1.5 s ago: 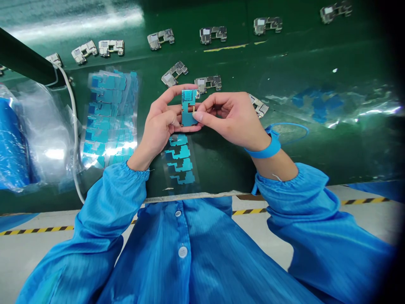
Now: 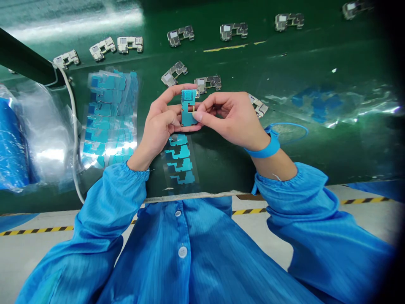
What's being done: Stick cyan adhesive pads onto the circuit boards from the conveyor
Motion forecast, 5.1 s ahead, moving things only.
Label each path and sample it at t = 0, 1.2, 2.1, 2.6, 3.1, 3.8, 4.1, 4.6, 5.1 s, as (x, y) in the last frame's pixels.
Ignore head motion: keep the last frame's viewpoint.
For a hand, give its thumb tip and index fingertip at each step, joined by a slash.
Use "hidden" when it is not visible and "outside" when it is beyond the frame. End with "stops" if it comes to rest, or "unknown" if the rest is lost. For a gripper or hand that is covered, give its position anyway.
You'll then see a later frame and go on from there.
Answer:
circuit board with metal shields: (189, 108) (189, 108) (189, 108) (187, 100) (182, 104) (180, 110) (184, 94) (205, 51) outside
circuit board with metal shields: (130, 44) (130, 44) (130, 44) (130, 44) (130, 44) (130, 44) (130, 44) (182, 35) (146, 73)
cyan adhesive pad: (189, 108) (189, 108) (189, 108) (187, 100) (182, 104) (180, 110) (184, 94) (205, 51) outside
left hand: (183, 123)/(195, 88) (181, 127)/(195, 89) (191, 117)/(196, 86) (198, 110)/(190, 74) (191, 94)/(188, 79) (190, 94)/(181, 90) (180, 85)/(173, 75) (157, 84)/(159, 75) (149, 68)/(162, 46)
right hand: (187, 119)/(201, 119) (188, 119)/(201, 119) (189, 118)/(200, 119) (212, 89)/(209, 105) (207, 95)/(209, 108) (188, 118)/(191, 122) (186, 94)/(195, 101) (179, 50)/(184, 35) (148, 65)/(162, 71)

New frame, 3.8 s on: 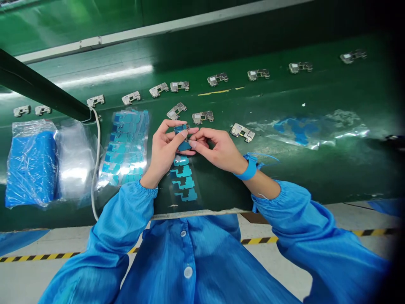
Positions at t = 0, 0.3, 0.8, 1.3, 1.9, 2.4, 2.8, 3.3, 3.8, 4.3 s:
circuit board with metal shields: (183, 138) (186, 126) (200, 97) (214, 67) stops
circuit board with metal shields: (180, 86) (180, 86) (184, 86) (160, 117) (189, 135) (180, 132) (171, 135) (176, 133) (179, 128) (186, 134)
cyan adhesive pad: (183, 138) (186, 126) (200, 97) (214, 67) stops
cyan adhesive pad: (188, 195) (188, 195) (188, 195) (188, 195) (192, 156) (196, 114) (194, 125) (194, 129) (194, 127) (187, 134)
left hand: (189, 129)/(183, 125) (182, 123)/(177, 114) (165, 121)/(167, 114) (161, 115)/(169, 100) (198, 130)/(198, 131) (191, 134)/(186, 125) (185, 139)/(181, 131) (192, 134)/(184, 130) (182, 122)/(181, 114) (181, 123)/(188, 122)
right hand: (189, 144)/(191, 147) (186, 129)/(194, 132) (181, 94)/(185, 85) (161, 114)/(169, 113) (182, 194)/(175, 185) (188, 127)/(193, 123) (191, 132)/(195, 130) (200, 132)/(202, 135) (197, 133)/(202, 137) (191, 141)/(197, 143)

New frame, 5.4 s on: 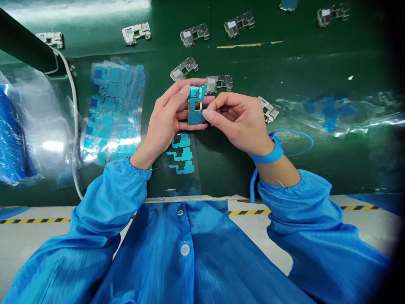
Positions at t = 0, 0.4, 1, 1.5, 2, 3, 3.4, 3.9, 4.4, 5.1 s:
circuit board with metal shields: (196, 105) (196, 105) (195, 106) (196, 105) (198, 105) (201, 103) (208, 95) (210, 90) (202, 96) outside
circuit board with metal shields: (137, 33) (137, 33) (137, 33) (137, 33) (137, 33) (137, 33) (137, 33) (137, 33) (137, 33) (199, 18)
cyan adhesive pad: (196, 105) (196, 106) (195, 106) (196, 105) (198, 104) (202, 103) (208, 95) (210, 90) (202, 96) outside
left hand: (192, 85)/(205, 84) (192, 84)/(204, 84) (194, 85)/(205, 84) (192, 86)/(206, 85) (191, 82)/(205, 84) (201, 94)/(204, 84) (212, 108)/(202, 77) (203, 92)/(196, 76) (203, 99)/(196, 82) (161, 74)/(162, 63)
right hand: (203, 114)/(207, 119) (204, 115)/(207, 119) (203, 114)/(208, 119) (202, 114)/(208, 118) (202, 113)/(209, 119) (201, 114)/(208, 118) (215, 99)/(215, 109) (203, 113)/(206, 114) (197, 115)/(200, 118) (193, 17)/(200, 13)

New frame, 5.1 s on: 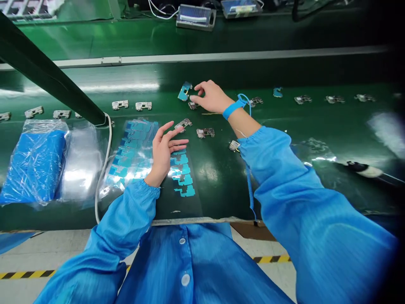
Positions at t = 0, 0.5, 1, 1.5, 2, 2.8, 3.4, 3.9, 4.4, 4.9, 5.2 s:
circuit board with metal shields: (194, 104) (185, 108) (181, 138) (187, 145) (185, 142) (190, 144) (193, 146) stops
cyan adhesive pad: (186, 191) (186, 191) (186, 191) (186, 199) (201, 138) (204, 138) (193, 146) stops
left hand: (174, 129)/(173, 123) (183, 131)/(176, 118) (187, 136)/(189, 132) (193, 141)/(193, 134) (204, 144)/(194, 129) (192, 137)/(193, 132) (187, 133)/(198, 133) (190, 135)/(198, 134) (192, 137)/(198, 135) (192, 137)/(198, 128) (192, 137)/(199, 130)
right hand: (190, 101)/(193, 99) (182, 101)/(187, 100) (189, 193)/(181, 179) (200, 193)/(187, 195) (201, 142)/(206, 141) (206, 144)/(210, 147) (196, 152)/(200, 154) stops

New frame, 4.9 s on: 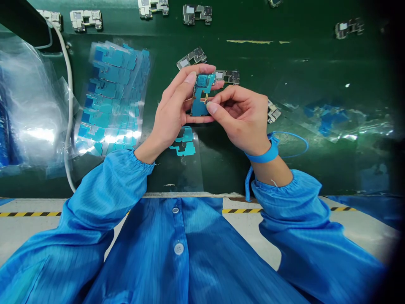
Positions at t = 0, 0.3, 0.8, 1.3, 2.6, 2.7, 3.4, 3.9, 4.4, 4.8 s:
circuit board with metal shields: (202, 95) (202, 95) (202, 95) (201, 96) (201, 97) (201, 97) (202, 90) (194, 96) (193, 97) (197, 88)
cyan adhesive pad: (202, 95) (202, 95) (202, 95) (202, 96) (202, 96) (202, 97) (204, 89) (195, 96) (194, 97) (197, 87)
left hand: (204, 72)/(216, 58) (204, 71)/(218, 61) (204, 70)/(217, 69) (206, 68)/(216, 71) (208, 81)/(212, 72) (204, 73)/(211, 72) (220, 106)/(214, 60) (214, 84)/(208, 64) (215, 83)/(208, 74) (204, 73)/(197, 62)
right hand: (205, 104)/(211, 110) (206, 105)/(211, 111) (206, 105)/(211, 111) (205, 105)/(211, 111) (204, 106)/(211, 112) (204, 106)/(211, 112) (238, 81)/(227, 95) (225, 90)/(222, 98) (209, 102)/(208, 105) (203, 81)/(207, 93)

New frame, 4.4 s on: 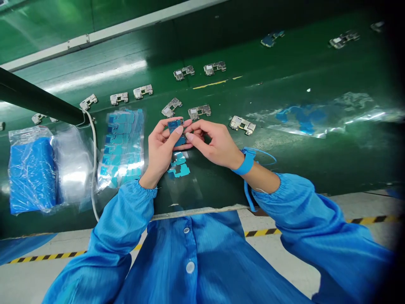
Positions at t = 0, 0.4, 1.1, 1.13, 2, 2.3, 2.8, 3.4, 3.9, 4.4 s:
circuit board with metal shields: (177, 133) (179, 126) (177, 63) stops
circuit board with metal shields: (184, 73) (184, 73) (188, 60) (185, 59) (159, 124) (158, 123) (163, 127) (167, 130) (169, 131) (169, 132)
cyan adhesive pad: (177, 133) (179, 126) (177, 63) stops
cyan adhesive pad: (181, 171) (181, 171) (181, 171) (181, 171) (170, 165) (166, 165) (192, 130) (185, 133) (184, 130) (178, 138)
left hand: (183, 126)/(180, 120) (175, 122)/(173, 114) (170, 124)/(175, 122) (170, 124)/(174, 122) (171, 119)/(170, 120) (174, 120)/(169, 119) (187, 130)/(178, 123) (188, 133)/(182, 126) (172, 119)/(178, 120) (177, 122)/(184, 123)
right hand: (186, 137)/(187, 137) (177, 126)/(185, 129) (184, 73)/(185, 65) (180, 71)/(182, 64) (180, 173)/(172, 160) (180, 168)/(172, 167) (185, 135)/(194, 126) (194, 135)/(196, 133) (200, 126)/(203, 130) (197, 134)/(198, 135)

